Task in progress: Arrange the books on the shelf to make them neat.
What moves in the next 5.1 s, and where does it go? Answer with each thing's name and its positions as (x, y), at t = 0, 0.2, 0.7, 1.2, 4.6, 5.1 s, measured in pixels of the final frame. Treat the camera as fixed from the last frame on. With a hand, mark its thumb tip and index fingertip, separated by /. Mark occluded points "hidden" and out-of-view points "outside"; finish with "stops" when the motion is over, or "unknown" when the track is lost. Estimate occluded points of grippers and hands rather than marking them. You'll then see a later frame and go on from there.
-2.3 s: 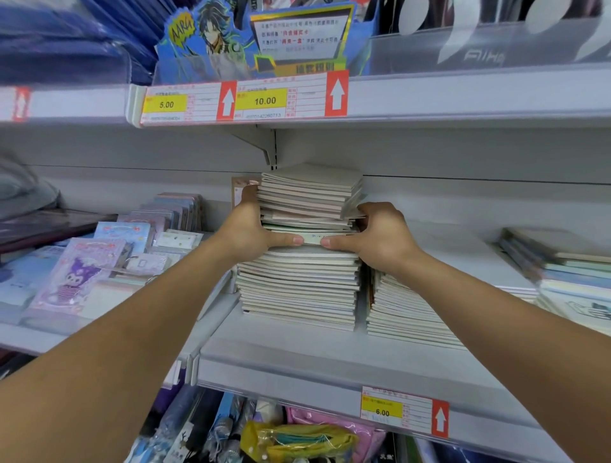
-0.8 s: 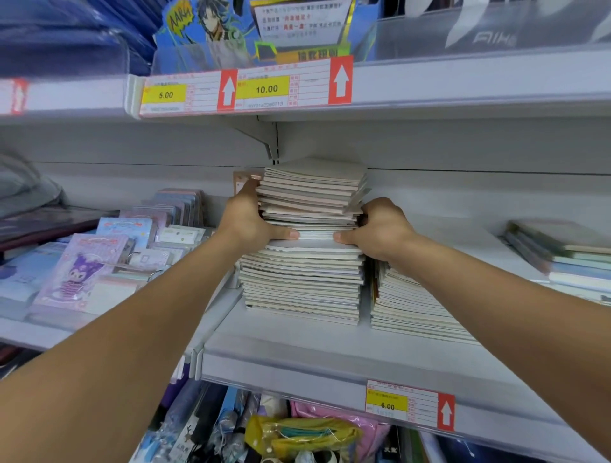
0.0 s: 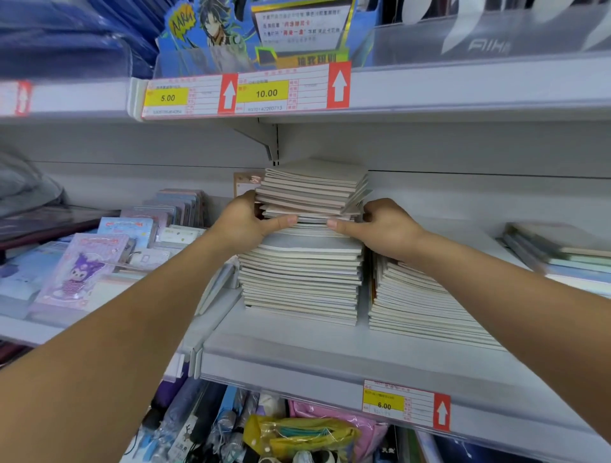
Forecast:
left hand: (298, 221)/(288, 198) (295, 218)/(285, 200) (293, 225)/(285, 201) (300, 171)/(304, 193) (249, 155)/(248, 180) (254, 155)/(245, 180)
right hand: (325, 223)/(351, 233) (324, 209)/(338, 223) (321, 226)/(330, 211) (374, 151)/(357, 191) (384, 137)/(382, 151) unknown

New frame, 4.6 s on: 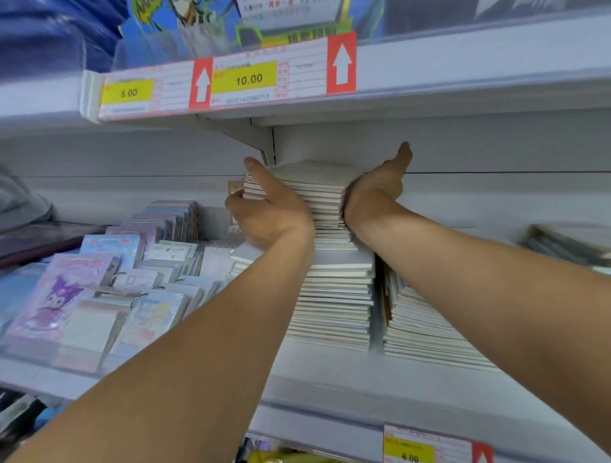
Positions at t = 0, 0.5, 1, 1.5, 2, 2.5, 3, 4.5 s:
left hand: (240, 161)/(241, 189) (245, 161)/(238, 188) (291, 153)/(247, 174) (319, 240)/(288, 172) (319, 245)/(284, 169) (320, 248)/(274, 154) (329, 221)/(259, 166) (280, 174)/(271, 177)

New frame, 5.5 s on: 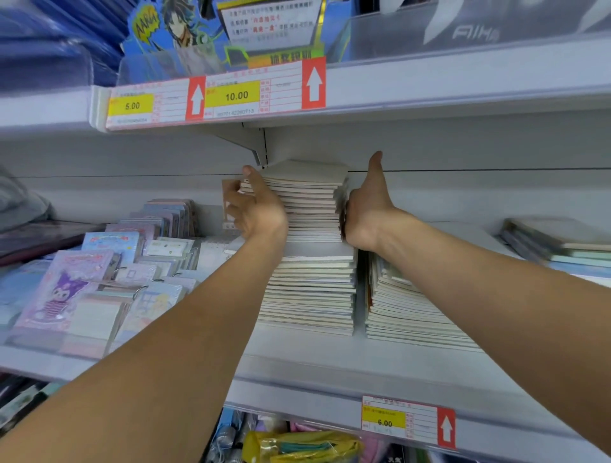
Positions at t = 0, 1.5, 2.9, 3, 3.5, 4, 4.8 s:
stack of large white notebooks: (417, 305) (417, 305) (417, 305) (417, 305) (417, 305) (417, 305) (464, 283)
left hand: (240, 168)/(238, 182) (263, 176)/(249, 172) (284, 176)/(264, 154) (287, 173)/(268, 156) (260, 168)/(233, 165) (256, 171)/(230, 167) (417, 251)/(402, 249)
right hand: (376, 144)/(320, 178) (337, 163)/(338, 168) (354, 133)/(331, 165) (359, 125)/(322, 167) (368, 127)/(331, 174) (370, 182)/(361, 235) (463, 239)/(483, 250)

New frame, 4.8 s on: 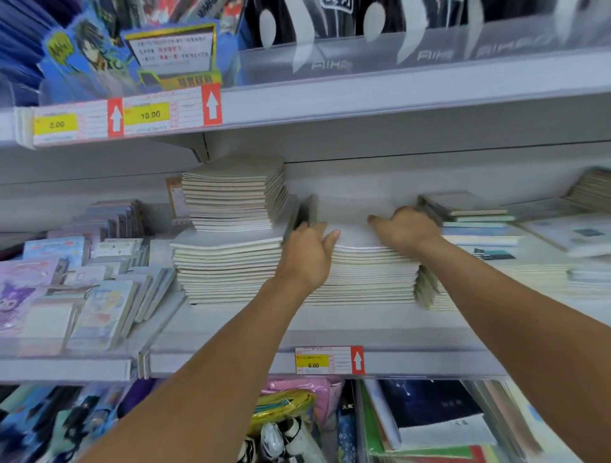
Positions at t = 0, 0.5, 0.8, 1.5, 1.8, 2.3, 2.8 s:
stack of large white notebooks: (361, 250) (364, 249) (365, 249) (363, 255) (367, 256) (370, 255) (369, 260)
left hand: (335, 229)/(327, 229) (351, 249)/(323, 225) (345, 241)/(320, 224) (343, 248)/(304, 222) (333, 236)/(301, 224) (330, 233)/(296, 231) (358, 258)/(303, 231)
right hand: (373, 215)/(393, 224) (373, 212)/(386, 223) (389, 194)/(390, 217) (422, 196)/(406, 214) (434, 194)/(396, 212) (446, 197)/(405, 216) (395, 208)/(399, 212)

